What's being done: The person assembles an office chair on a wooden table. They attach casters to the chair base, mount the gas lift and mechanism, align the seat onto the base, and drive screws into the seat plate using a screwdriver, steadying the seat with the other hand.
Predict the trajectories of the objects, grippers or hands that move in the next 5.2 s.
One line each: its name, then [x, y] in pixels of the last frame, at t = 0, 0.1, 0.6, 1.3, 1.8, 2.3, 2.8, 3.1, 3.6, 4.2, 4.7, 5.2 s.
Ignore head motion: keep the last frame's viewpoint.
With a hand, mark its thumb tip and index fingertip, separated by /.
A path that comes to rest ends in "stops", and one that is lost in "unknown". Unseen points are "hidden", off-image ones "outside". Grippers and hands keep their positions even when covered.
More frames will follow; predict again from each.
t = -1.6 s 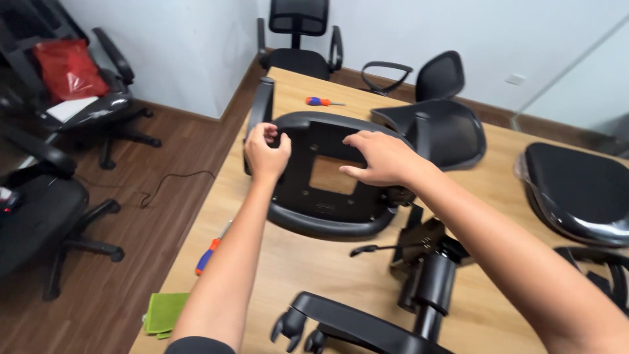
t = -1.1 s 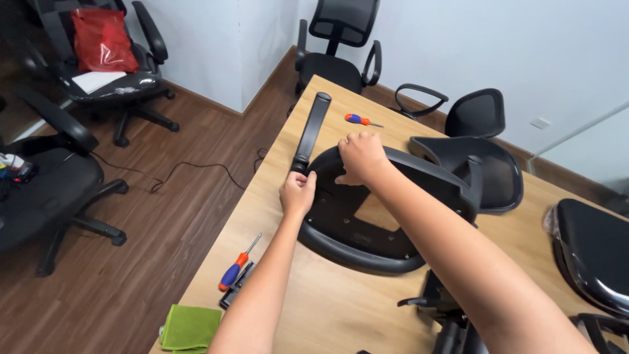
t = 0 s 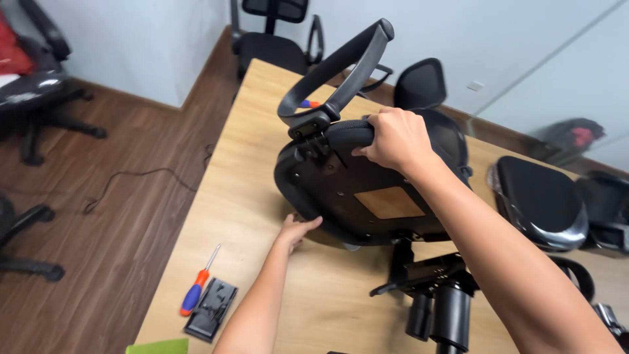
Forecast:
black chair seat with armrests: [369, 187] [371, 189] [403, 186] [460, 177] [443, 215] [427, 235] [429, 238] [448, 239] [447, 237] [432, 236] [412, 235] [384, 220]
chair base with gas lift and mechanism: [450, 320] [450, 320] [450, 320] [450, 320] [450, 320] [450, 320] [450, 320] [450, 320] outside outside outside outside
left hand: [322, 219]/[298, 214] [329, 217]/[313, 213] [337, 196]/[332, 188] [492, 172]/[479, 133] [529, 233]/[548, 216] [514, 259]/[531, 246] [507, 255]/[522, 238] [507, 246]/[517, 230] [509, 244]/[505, 223] [492, 238]/[487, 224] [469, 236]/[465, 221] [429, 218]/[425, 202]
right hand: [356, 155]/[373, 132] [370, 159]/[387, 132] [451, 167]/[475, 139] [538, 250]/[554, 231] [486, 285]/[489, 277] [457, 303]/[457, 298] [454, 305]/[458, 305] [472, 304]/[480, 307] [466, 273]/[463, 280] [455, 268]/[458, 276] [432, 269]/[431, 270] [395, 247]/[397, 252]

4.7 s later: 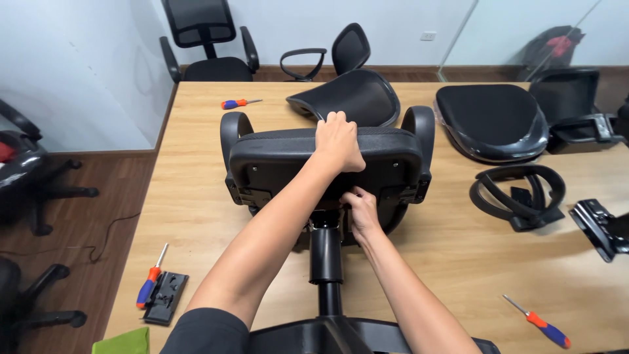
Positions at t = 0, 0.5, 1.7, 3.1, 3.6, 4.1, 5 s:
black chair seat with armrests: [327, 177] [292, 172] [288, 169] [254, 162] [260, 158] [251, 156] [257, 158]
chair base with gas lift and mechanism: [328, 287] [301, 281] [302, 279] [279, 264] [273, 266] stops
left hand: [349, 155]/[346, 144] [306, 152]/[302, 140] [294, 156]/[292, 124] [251, 145]/[263, 113] [258, 141]/[267, 106] [209, 170]/[187, 150] [186, 167]/[164, 167]
right hand: [343, 198]/[343, 199] [303, 191]/[305, 194] [258, 205]/[283, 210] [226, 197]/[248, 196] [257, 198]/[274, 186] [313, 132]/[341, 112] [324, 145]/[334, 130]

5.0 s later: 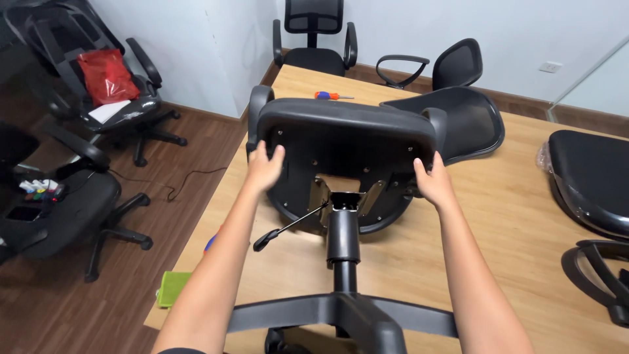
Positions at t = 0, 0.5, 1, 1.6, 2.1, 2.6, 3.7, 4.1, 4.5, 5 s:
black chair seat with armrests: [344, 155] [345, 137] stops
chair base with gas lift and mechanism: [344, 267] [339, 256] [347, 251] stops
left hand: [279, 147]/[258, 141] [283, 216]/[291, 208] [242, 197]/[246, 194] [229, 229]/[229, 223] [239, 225]/[244, 222] [250, 199]/[253, 198] [318, 167]/[320, 156] [315, 177]/[318, 164] [318, 175]/[319, 164] [315, 169]/[317, 164]
right hand: [416, 160]/[429, 147] [373, 175]/[374, 165] [342, 181]/[342, 164] [238, 192]/[237, 189] [246, 192]/[250, 190] [291, 168]/[290, 167] [323, 179]/[325, 175] [320, 179]/[322, 175] [321, 177]/[323, 173] [321, 170]/[325, 163]

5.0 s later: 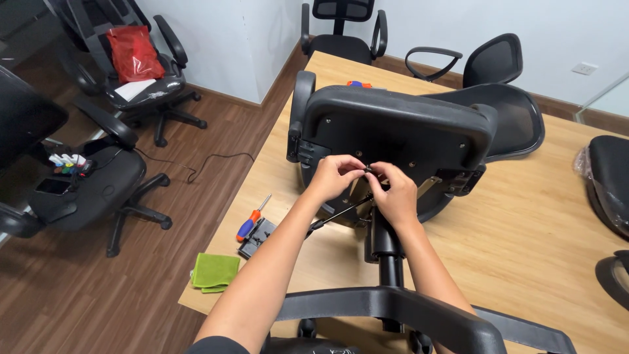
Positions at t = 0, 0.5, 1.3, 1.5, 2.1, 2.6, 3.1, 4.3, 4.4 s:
black chair seat with armrests: [391, 145] [389, 148] [389, 156] [392, 158] [397, 159] [402, 158] stops
left hand: [362, 172]/[363, 167] [379, 116]/[390, 84] [377, 128]/[377, 118] [386, 131]/[384, 119] [398, 146]/[404, 121] [410, 146]/[414, 125] [412, 146]/[419, 125] [413, 150]/[418, 132] [412, 150]/[418, 130]
right hand: [370, 174]/[374, 167] [368, 176]/[374, 173] [369, 180]/[377, 177] stops

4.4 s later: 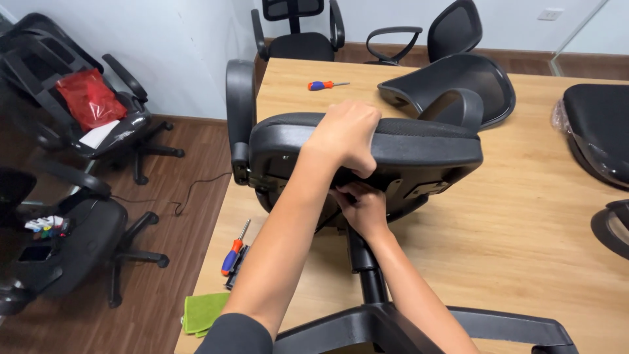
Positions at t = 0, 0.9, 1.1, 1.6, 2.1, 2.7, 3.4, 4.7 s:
black chair seat with armrests: [362, 162] [362, 162] [361, 163] [360, 164] [355, 164] [351, 167] [360, 159] [339, 167]
left hand: [356, 162]/[357, 141] [358, 160]/[362, 141] [357, 161]/[358, 145] [356, 162]/[356, 146] [356, 164]/[358, 147] [360, 166]/[359, 149] [345, 168]/[352, 125] [351, 169]/[354, 146]
right hand: [332, 192]/[341, 190] [334, 197]/[330, 194] [333, 197]/[331, 193] [334, 195]/[331, 192] [331, 193]/[335, 190] [334, 192]/[344, 192] [335, 194]/[332, 187] [384, 178]/[362, 116]

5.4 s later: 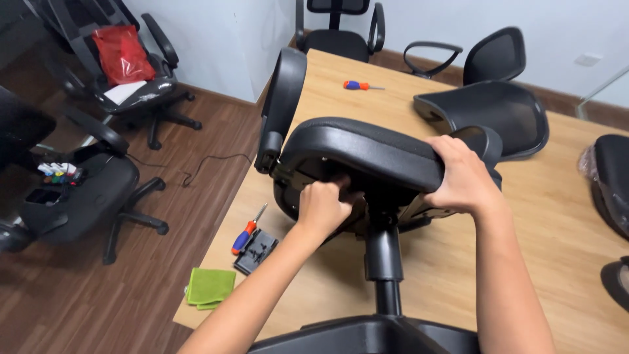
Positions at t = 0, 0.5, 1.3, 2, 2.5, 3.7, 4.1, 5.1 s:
black chair seat with armrests: [378, 175] [403, 171] [393, 169] [392, 170] [397, 170] [405, 171] [406, 172] [397, 177]
orange and blue screwdriver: [249, 230] [249, 230] [249, 230] [252, 225] [248, 194] [357, 242] [357, 242] [359, 247]
left hand: [359, 194]/[347, 185] [366, 196]/[356, 185] [342, 198]/[334, 192] [255, 226]/[249, 228] [250, 195]/[245, 197] [354, 239]/[355, 246] [355, 238]/[356, 244] [359, 236]/[366, 243]
right hand: [426, 197]/[421, 146] [429, 171]/[421, 121] [417, 169]/[407, 123] [418, 172]/[409, 125] [420, 171]/[411, 124] [422, 168]/[412, 120] [423, 170]/[413, 120] [413, 161]/[407, 126]

